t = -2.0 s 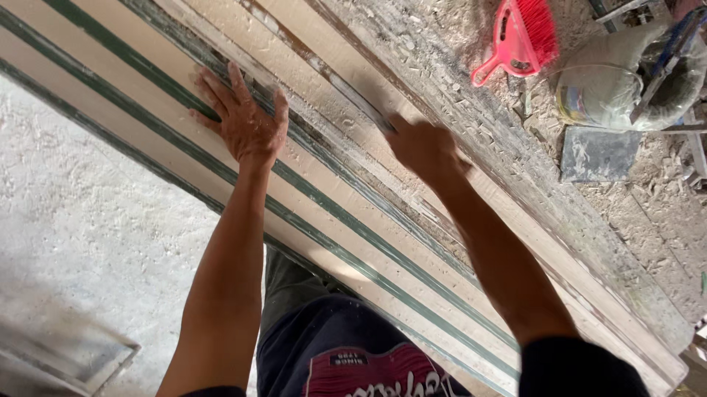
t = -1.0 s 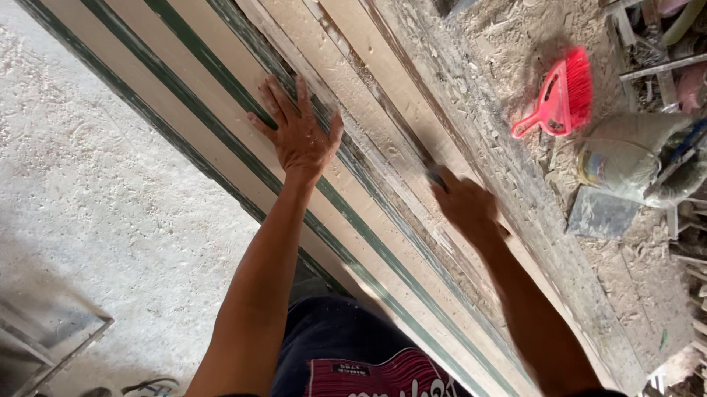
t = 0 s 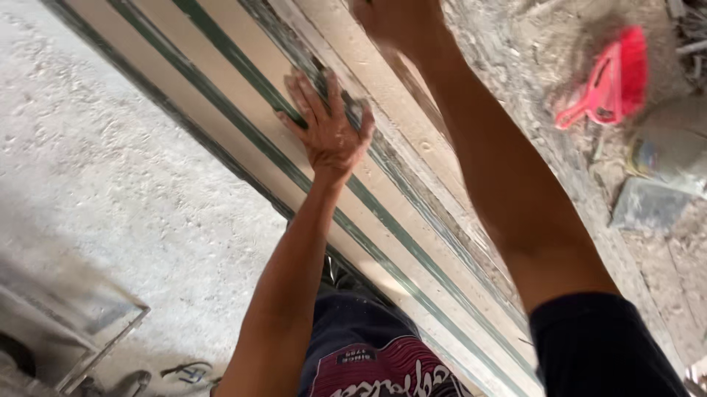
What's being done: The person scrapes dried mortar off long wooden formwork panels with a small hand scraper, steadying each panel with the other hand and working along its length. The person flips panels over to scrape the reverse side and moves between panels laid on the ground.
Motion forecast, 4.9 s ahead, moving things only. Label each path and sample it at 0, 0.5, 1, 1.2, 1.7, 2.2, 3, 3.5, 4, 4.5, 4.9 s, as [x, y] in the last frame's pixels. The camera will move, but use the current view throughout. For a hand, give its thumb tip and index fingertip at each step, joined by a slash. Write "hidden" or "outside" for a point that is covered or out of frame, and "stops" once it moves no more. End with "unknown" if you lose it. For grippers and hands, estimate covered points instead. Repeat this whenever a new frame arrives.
small hand scraper: [486, 223] [513, 285] [484, 246] [472, 231] [488, 244] [496, 255] [470, 222] [488, 263] [358, 99] [397, 114] [455, 185]
left hand: [368, 109]/[329, 74] [377, 128]/[327, 89] [393, 154]/[348, 105] [389, 150]/[353, 120] [395, 140]/[360, 105] [376, 152]/[356, 101] [369, 124]/[352, 106] [340, 146]/[295, 83] [338, 147]/[295, 81] [341, 146]/[298, 81] [341, 151]/[300, 78]

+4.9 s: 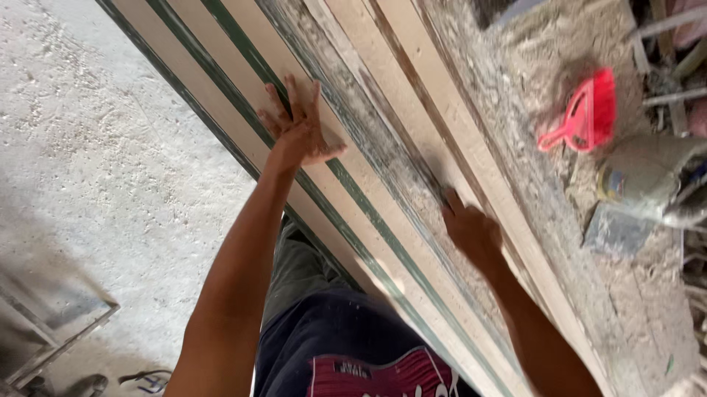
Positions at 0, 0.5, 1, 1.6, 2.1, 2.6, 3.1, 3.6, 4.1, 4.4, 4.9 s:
small hand scraper: [446, 197] [392, 126] [348, 40] outside [339, 36] [382, 103] [347, 47] [368, 81] [337, 47] [373, 88] outside
left hand: [345, 155]/[316, 85] [346, 157]/[316, 86] [352, 154]/[327, 87] [279, 45]/outside [273, 51]/outside [275, 52]/outside [275, 50]/outside [275, 48]/outside [276, 48]/outside [277, 48]/outside [274, 44]/outside
right hand: [437, 199]/[443, 174] [396, 146]/[399, 126] [351, 65]/[361, 58] [320, 0]/outside [334, 45]/[344, 31] [371, 103]/[379, 83] [344, 58]/[352, 41] [362, 91]/[373, 94] [333, 50]/[352, 53] [368, 104]/[367, 74] outside/[320, 2]

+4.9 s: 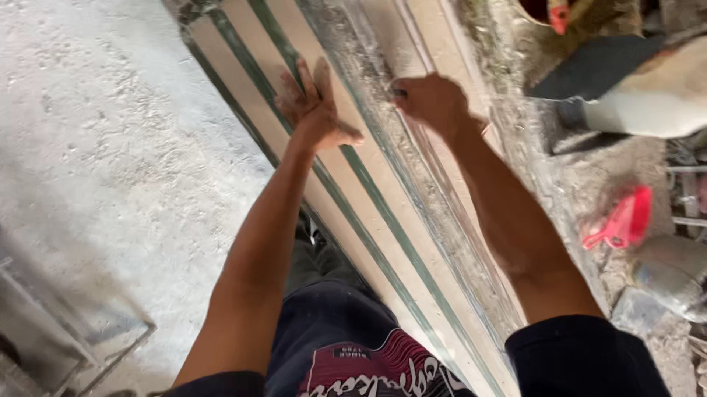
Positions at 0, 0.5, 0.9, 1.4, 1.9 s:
small hand scraper: [398, 93] [391, 82] [432, 171] [372, 72] [456, 211]
left hand: [362, 144]/[319, 66] [366, 148]/[322, 70] [366, 149]/[325, 72] [362, 150]/[320, 74] [363, 154]/[321, 81]
right hand: [398, 110]/[402, 108] [387, 97]/[395, 88] [427, 181]/[432, 172] [367, 84]/[376, 76] [448, 214]/[452, 192]

